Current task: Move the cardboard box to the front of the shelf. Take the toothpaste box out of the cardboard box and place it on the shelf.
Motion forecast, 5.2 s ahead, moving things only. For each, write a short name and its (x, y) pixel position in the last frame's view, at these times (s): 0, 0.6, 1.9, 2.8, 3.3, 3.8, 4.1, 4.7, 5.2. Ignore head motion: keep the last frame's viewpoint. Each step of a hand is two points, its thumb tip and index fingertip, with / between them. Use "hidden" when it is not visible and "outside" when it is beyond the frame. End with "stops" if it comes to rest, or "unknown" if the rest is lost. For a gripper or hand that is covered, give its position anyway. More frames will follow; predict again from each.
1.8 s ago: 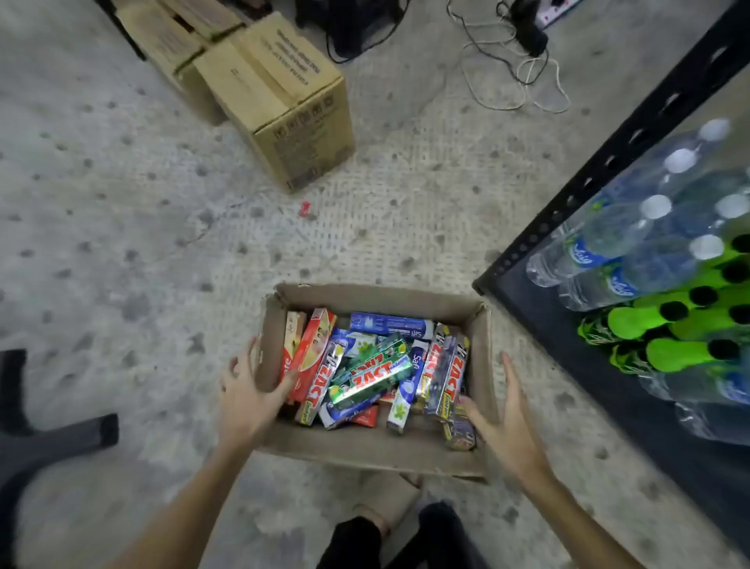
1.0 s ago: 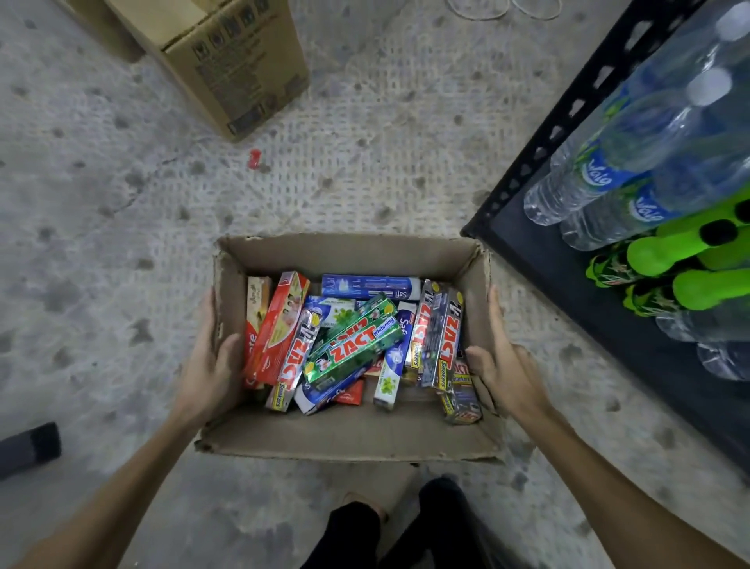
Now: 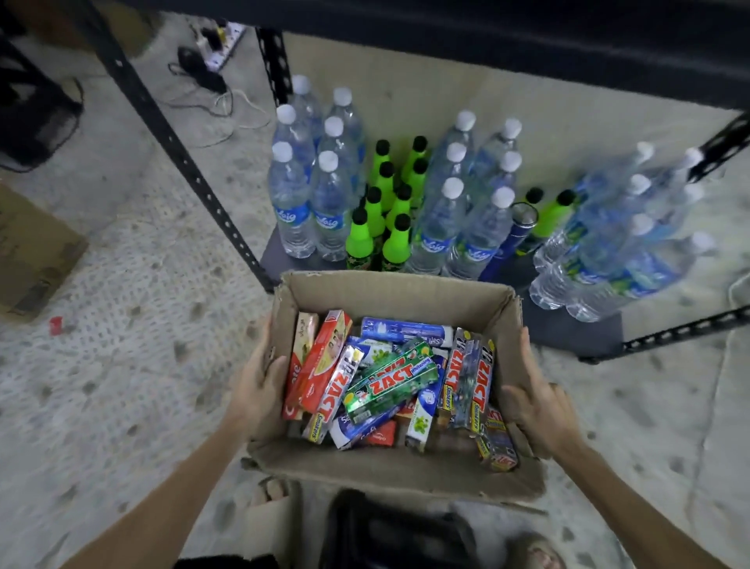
open cardboard box: (395, 381) (428, 393) stops
green Zact toothpaste box: (393, 389) (427, 400) (425, 398) (416, 390) (420, 310) outside outside outside outside
green Zact toothpaste box: (390, 364) (426, 380) (426, 378) (429, 366) (538, 305) outside outside outside outside
red Colgate toothpaste box: (321, 359) (368, 368) (370, 359) stops
blue Safi toothpaste box: (363, 427) (404, 434) stops
silver Zact toothpaste box: (334, 393) (382, 402) (375, 407) stops
blue Safi toothpaste box: (427, 399) (458, 418) (456, 425) stops
blue Safi toothpaste box: (367, 352) (410, 369) stops
blue Safi toothpaste box: (405, 332) (449, 357) stops
left hand: (285, 353)/(271, 315) (341, 351)/(327, 317) (384, 359)/(373, 334) (408, 401)/(406, 373) (397, 335)/(394, 285) outside outside outside outside
right hand: (507, 385)/(529, 330) (518, 399)/(549, 357) (469, 373)/(486, 346) (440, 360)/(445, 348) (581, 300)/(587, 272) outside outside outside outside

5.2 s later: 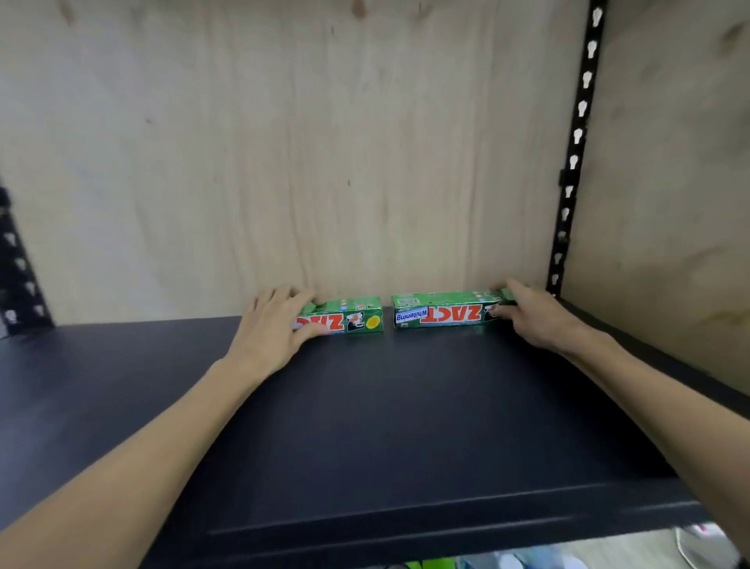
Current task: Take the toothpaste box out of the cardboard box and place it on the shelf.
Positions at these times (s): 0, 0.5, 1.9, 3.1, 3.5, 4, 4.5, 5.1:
green Zact toothpaste box: (328, 318) (348, 304) (342, 298) stops
green Zact toothpaste box: (452, 310) (449, 301) (454, 293) stops
red Colgate toothpaste box: outside outside outside outside outside outside (169, 513) (281, 389)
blue Safi toothpaste box: outside outside outside outside outside hidden (586, 547) (474, 351)
left hand: (328, 323)/(316, 303) (349, 309)/(339, 290) outside outside outside outside (141, 498)/(160, 465) (299, 386)/(306, 352)
right hand: (494, 311)/(495, 293) (491, 299)/(493, 288) outside outside outside outside (636, 486)/(616, 428) (514, 349)/(510, 320)

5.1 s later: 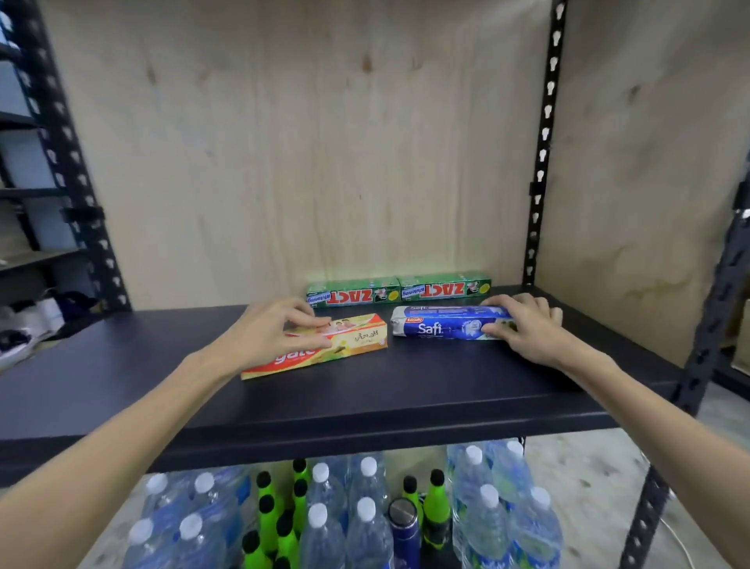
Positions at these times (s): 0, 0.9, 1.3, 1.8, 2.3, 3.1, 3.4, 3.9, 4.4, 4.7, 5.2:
red Colgate toothpaste box: (316, 346) (351, 304) (353, 298) stops
blue Safi toothpaste box: (454, 323) (456, 296) stops
silver Zact toothpaste box: outside outside outside outside outside outside outside outside outside (215, 481) (301, 382)
blue Safi toothpaste box: outside outside outside outside outside outside outside outside outside (460, 515) (466, 369)
left hand: (330, 342)/(332, 323) (363, 302)/(348, 278) (368, 347)/(356, 308) outside outside outside outside outside outside/(246, 516) (221, 447)/(245, 383) (300, 365)/(319, 335)
right hand: (484, 321)/(484, 301) (479, 294)/(490, 269) (462, 331)/(481, 292) outside/(415, 556) outside outside outside outside outside (522, 466)/(498, 427) (512, 346)/(488, 331)

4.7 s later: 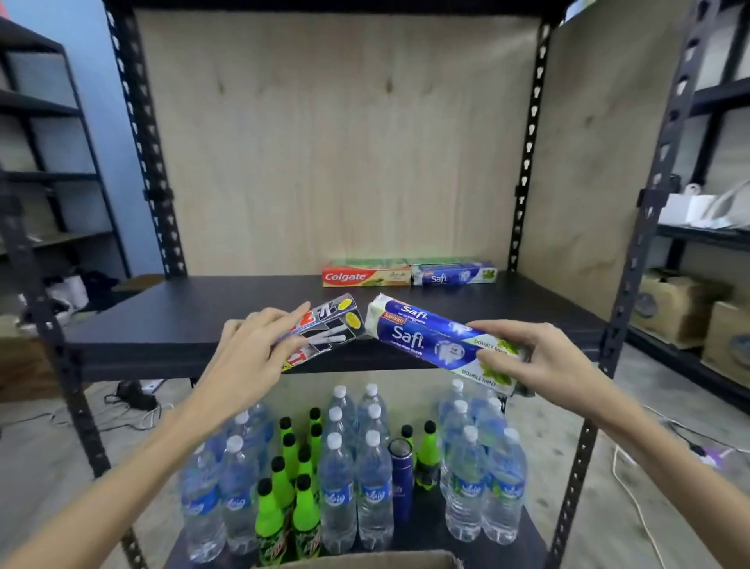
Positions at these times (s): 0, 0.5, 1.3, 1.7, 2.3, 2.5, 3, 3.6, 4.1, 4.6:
silver Zact toothpaste box: (314, 332) (342, 312) (365, 297) (368, 284) stops
blue Safi toothpaste box: (443, 344) (453, 307) (454, 298) (450, 284) (450, 281) stops
left hand: (300, 337)/(308, 307) (337, 307)/(350, 288) (367, 298)/(366, 288) (372, 292)/(371, 277) (375, 289)/(373, 264) (381, 290)/(372, 263) (378, 373)/(366, 338) outside outside outside
right hand: (484, 355)/(471, 334) (488, 299)/(472, 288) (454, 302)/(456, 276) (447, 287)/(448, 267) (444, 282)/(452, 257) (444, 286)/(458, 258) (422, 371)/(437, 336) outside outside outside

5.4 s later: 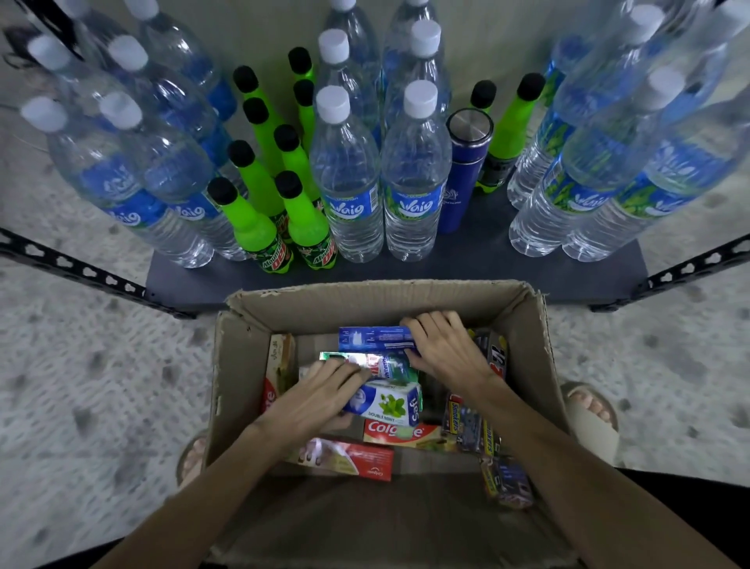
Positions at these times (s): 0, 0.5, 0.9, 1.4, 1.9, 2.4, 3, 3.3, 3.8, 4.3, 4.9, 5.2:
blue Safi toothpaste box: (369, 399) (332, 417) (251, 400) hidden hidden hidden hidden hidden hidden hidden hidden hidden
blue Safi toothpaste box: (389, 339) (401, 346) (457, 278) hidden hidden hidden hidden hidden hidden hidden hidden hidden
left hand: (352, 420)/(366, 373) (326, 431)/(338, 376) (267, 402)/(266, 332) unknown
right hand: (409, 350)/(411, 323) (425, 359)/(423, 322) (520, 313)/(525, 237) unknown

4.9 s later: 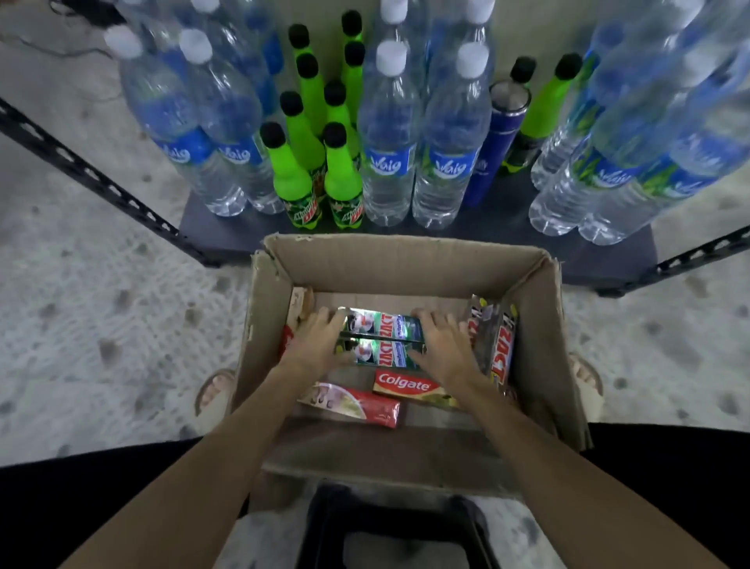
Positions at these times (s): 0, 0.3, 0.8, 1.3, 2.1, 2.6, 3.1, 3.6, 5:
green Zact toothpaste box: (380, 353) (380, 353) (383, 346) (383, 342) (378, 318) (394, 265) hidden hidden hidden
green Zact toothpaste box: (382, 325) (382, 325) (386, 319) (379, 300) (380, 283) (471, 163) hidden hidden hidden
left hand: (354, 354)/(345, 310) (358, 378)/(355, 303) (348, 360)/(346, 304) (339, 357)/(345, 321) (339, 330)/(345, 291) (329, 294)/(329, 210) unknown
right hand: (408, 345)/(414, 309) (403, 358)/(415, 305) (411, 334)/(417, 304) (409, 312)/(421, 290) (414, 306)/(415, 270) (536, 222)/(554, 143) unknown

